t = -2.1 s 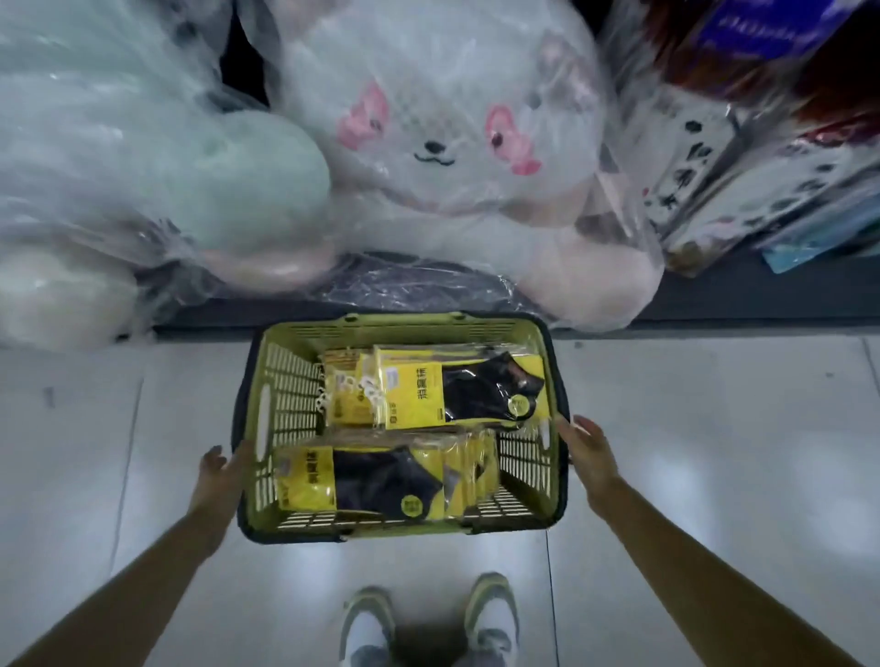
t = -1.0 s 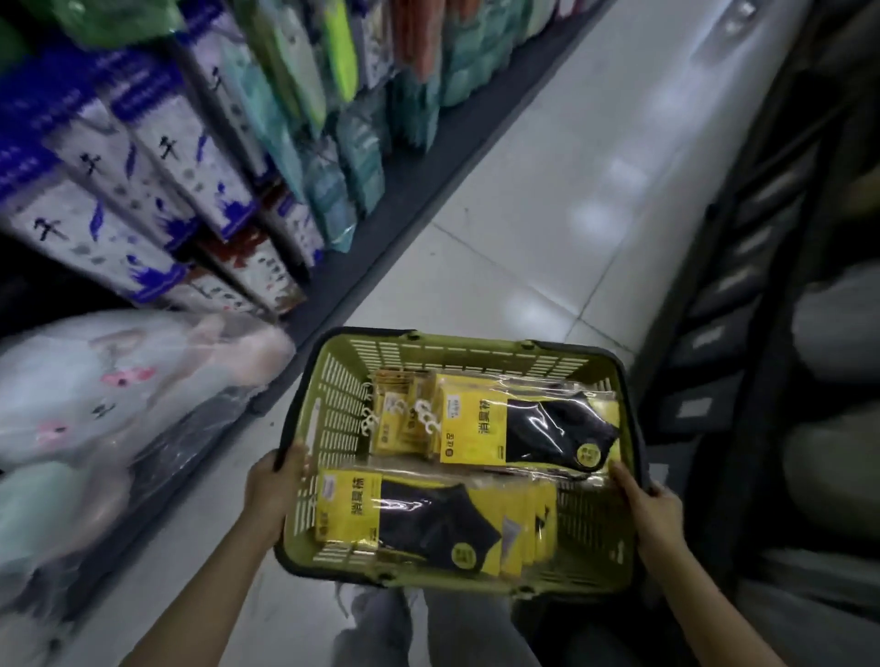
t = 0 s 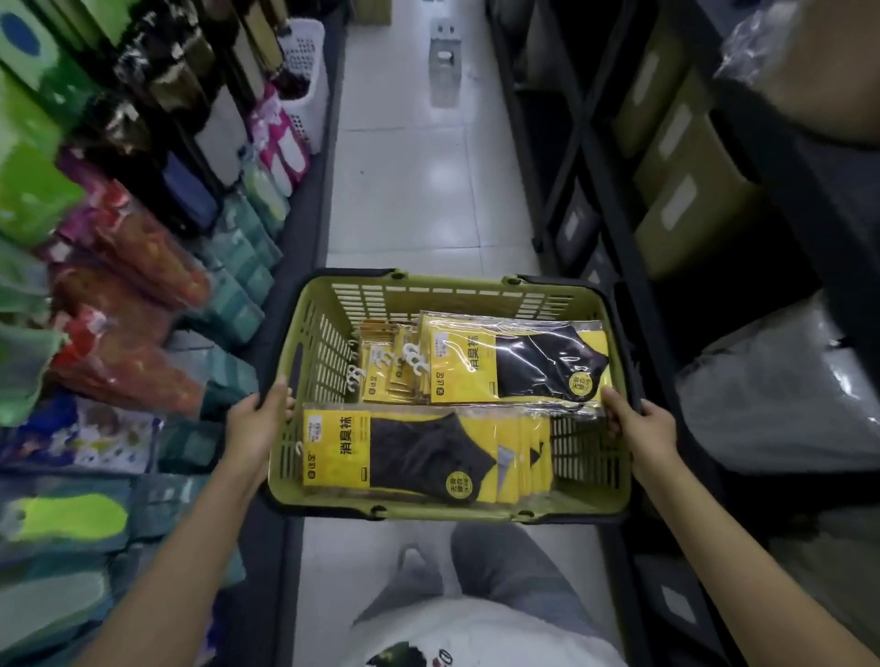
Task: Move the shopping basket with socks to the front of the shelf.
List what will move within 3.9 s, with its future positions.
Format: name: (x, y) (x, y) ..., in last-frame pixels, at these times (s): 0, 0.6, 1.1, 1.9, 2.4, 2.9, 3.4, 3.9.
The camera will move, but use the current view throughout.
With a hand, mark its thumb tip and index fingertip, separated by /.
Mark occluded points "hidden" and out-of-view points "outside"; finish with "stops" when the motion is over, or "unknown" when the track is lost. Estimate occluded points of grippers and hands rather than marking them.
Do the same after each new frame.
green shopping basket: (448, 396) (436, 170) (427, 50) outside outside outside outside outside
left hand: (285, 376)/(294, 398) (320, 124)/(326, 145) outside/(336, 8) outside outside outside outside outside
right hand: (602, 388)/(605, 406) (541, 117)/(544, 121) (506, 9)/(506, 18) outside outside outside outside outside

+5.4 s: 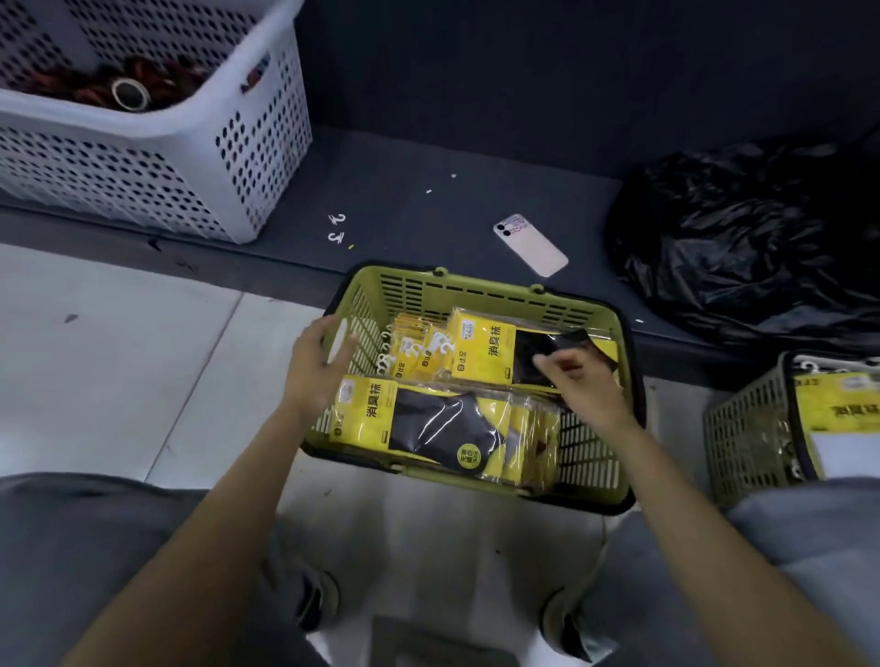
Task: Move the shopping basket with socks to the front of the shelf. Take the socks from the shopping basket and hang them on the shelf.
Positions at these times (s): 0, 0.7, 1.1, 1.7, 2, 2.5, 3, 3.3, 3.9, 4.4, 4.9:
yellow pack of charcoal socks: (424, 425) (420, 427) (453, 288) (499, 177) (523, 227) (479, 109) outside outside outside outside outside
left hand: (357, 333)/(350, 324) (381, 381)/(344, 361) (398, 266)/(362, 287) (461, 163)/(471, 155) (507, 236)/(503, 197) (458, 112)/(467, 89) outside outside outside outside outside
right hand: (534, 359)/(544, 357) (478, 391)/(496, 372) (547, 286)/(555, 277) (511, 190)/(522, 168) (517, 265)/(529, 235) (503, 114)/(542, 72) outside outside outside outside outside

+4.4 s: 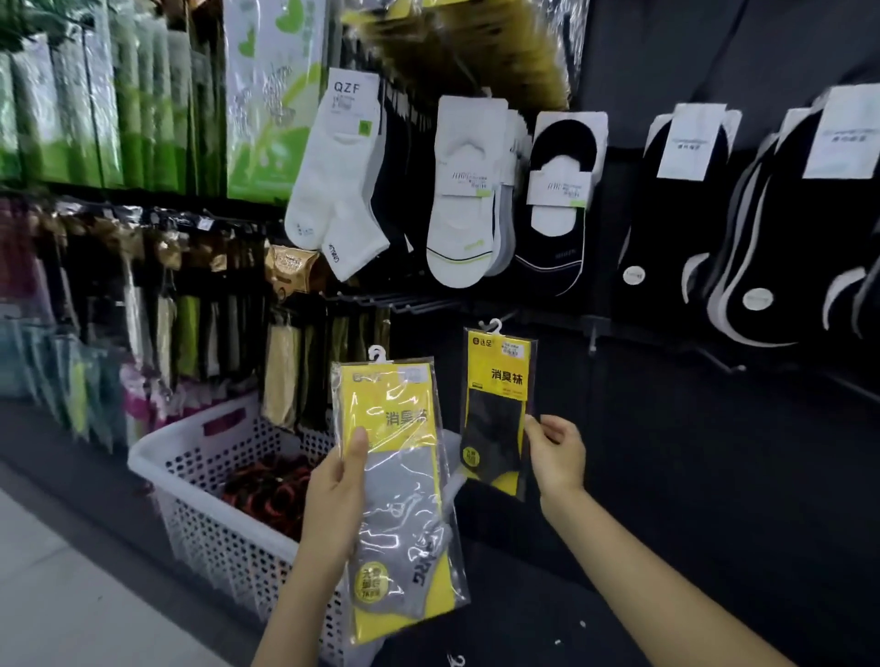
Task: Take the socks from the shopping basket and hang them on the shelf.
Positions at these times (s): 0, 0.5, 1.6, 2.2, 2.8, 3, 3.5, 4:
yellow pack of charcoal socks: (496, 413) (498, 381) hidden hidden hidden hidden hidden hidden
yellow pack of gray socks: (399, 498) (441, 519) (490, 421) (495, 383) (495, 383) hidden hidden hidden
yellow pack of white socks with green logo: hidden (377, 493) (369, 509) (438, 537) (496, 463) (488, 440) (489, 412) (494, 385)
yellow pack of plain white socks: hidden hidden hidden (379, 494) (384, 511) (374, 508) (374, 507) (436, 512)
left hand: (366, 430)/(354, 474) (414, 454)/(421, 450) (339, 443)/(331, 468) (429, 467)/(427, 453) (369, 446)/(364, 489) (354, 446)/(357, 487) (355, 444)/(374, 465) (425, 450)/(448, 454)
right hand: (527, 416)/(534, 418) (461, 455)/(467, 454) (512, 392)/(520, 405) (466, 457)/(470, 462) (530, 390)/(531, 395) (514, 369)/(516, 375) (521, 387)/(530, 393) (461, 430)/(455, 426)

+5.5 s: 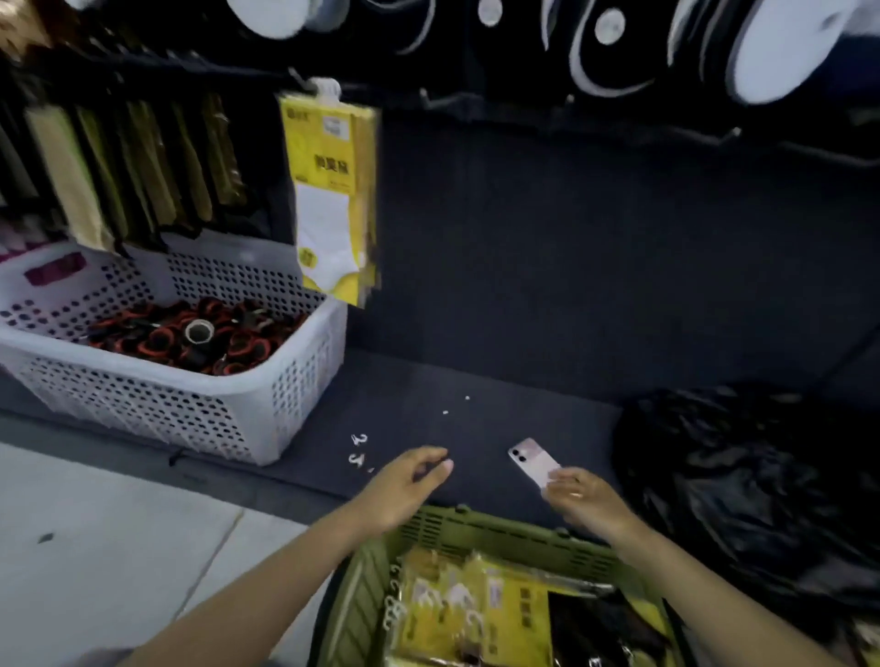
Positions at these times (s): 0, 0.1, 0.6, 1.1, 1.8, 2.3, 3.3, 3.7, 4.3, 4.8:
yellow pack of black socks with red logo: (571, 622) (571, 622) (566, 634) (565, 629) (566, 535) (540, 486) (320, 225) (320, 206) (327, 145) (327, 145)
yellow pack of black socks with red logo: hidden hidden hidden hidden hidden (552, 373) (113, 249) (141, 236) (227, 253) (317, 237)
yellow pack of black socks with red logo: hidden hidden hidden hidden hidden (541, 353) hidden hidden (196, 247) (255, 267)
left hand: (448, 461)/(448, 447) (477, 520)/(474, 506) (498, 625)/(451, 588) (516, 615)/(481, 579) (543, 517)/(538, 483) (514, 438)/(515, 408) (70, 165)/(98, 168) (96, 164)/(105, 163) (186, 175)/(207, 169) (194, 167)/(222, 163)
right hand: (541, 495)/(546, 483) (570, 545)/(579, 531) (591, 648)/(601, 591) (534, 633)/(540, 563) (563, 520)/(562, 486) (548, 430)/(570, 398) (349, 141)/(347, 147) (350, 147)/(352, 156) (280, 182)/(294, 187) (345, 163)/(348, 167)

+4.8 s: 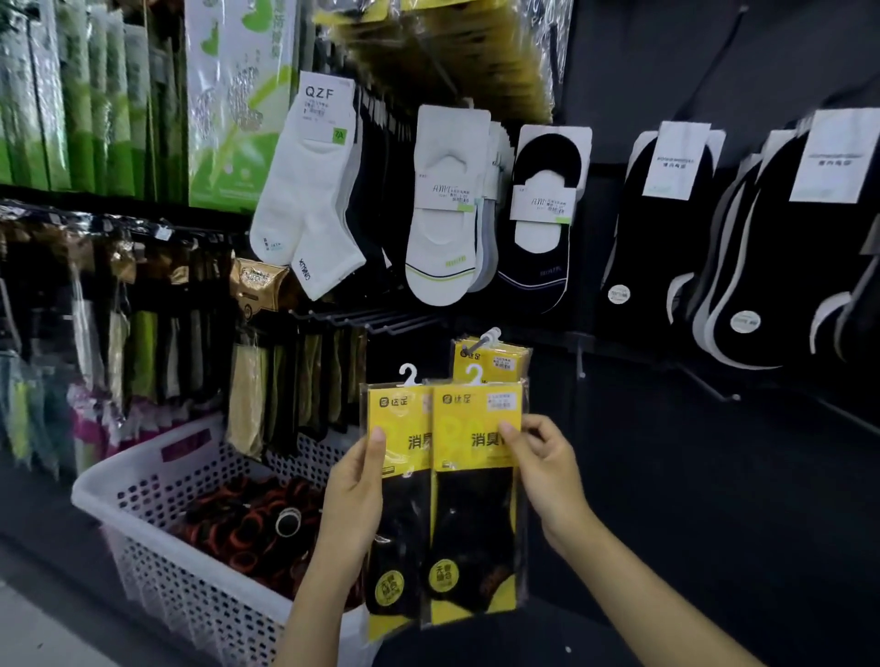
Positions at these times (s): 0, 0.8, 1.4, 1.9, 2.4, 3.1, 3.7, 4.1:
yellow pack of black socks with red logo: (476, 501) (479, 428) (486, 384) (486, 384) hidden hidden hidden hidden
yellow pack of black socks with red logo: (396, 506) (381, 503) (439, 519) (470, 473) (478, 425) (460, 415) stops
left hand: (381, 430)/(403, 426) (350, 432)/(372, 449) (405, 435)/(433, 435) (428, 428)/(429, 403) (454, 402)/(440, 381) outside outside outside
right hand: (502, 423)/(499, 422) (502, 390)/(512, 399) (464, 443)/(455, 435) (492, 399)/(485, 396) (495, 398)/(495, 405) outside outside outside

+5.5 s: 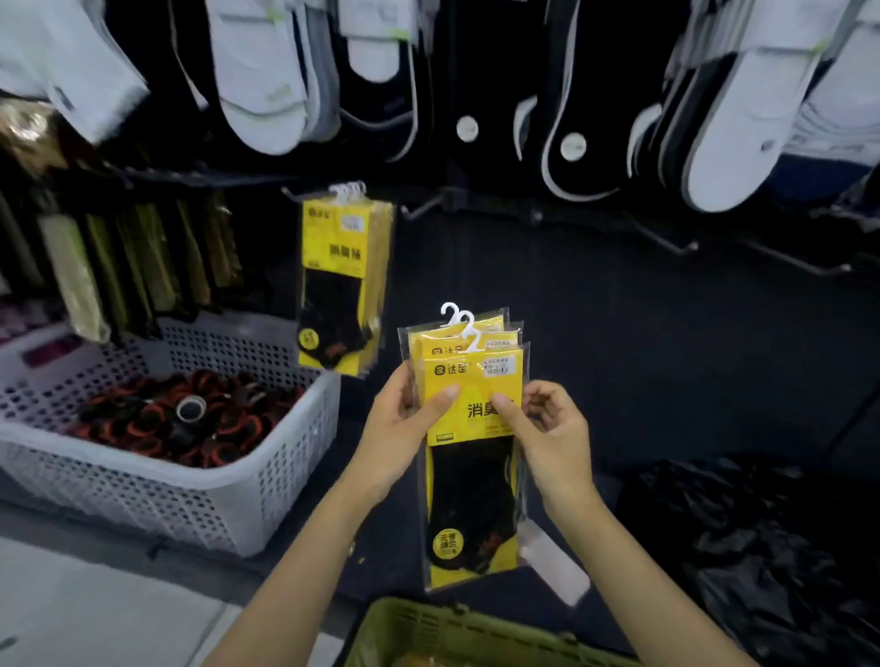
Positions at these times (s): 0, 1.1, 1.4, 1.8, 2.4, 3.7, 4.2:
yellow pack of black socks with orange logo: (472, 468) (323, 309) (338, 282) (319, 242) (319, 242) hidden hidden
yellow pack of black socks with yellow logo: (470, 340) (131, 349) (141, 345) (205, 352) (292, 309) (284, 188) (284, 188)
yellow pack of black socks with yellow logo and sticker: (447, 326) (99, 290) (101, 288) (176, 296) (186, 357) (310, 346) (316, 314)
left hand: (456, 390)/(448, 359) (122, 276)/(154, 271) (131, 276)/(150, 330) (214, 274)/(235, 275) (133, 274)/(178, 305) (247, 281)/(267, 264) (267, 276)/(272, 259)
right hand: (494, 402)/(508, 392) (346, 243)/(348, 255) (373, 264)/(391, 270) (268, 280)/(280, 279) (340, 233)/(336, 231) (334, 266)/(328, 259) (335, 239)/(330, 245)

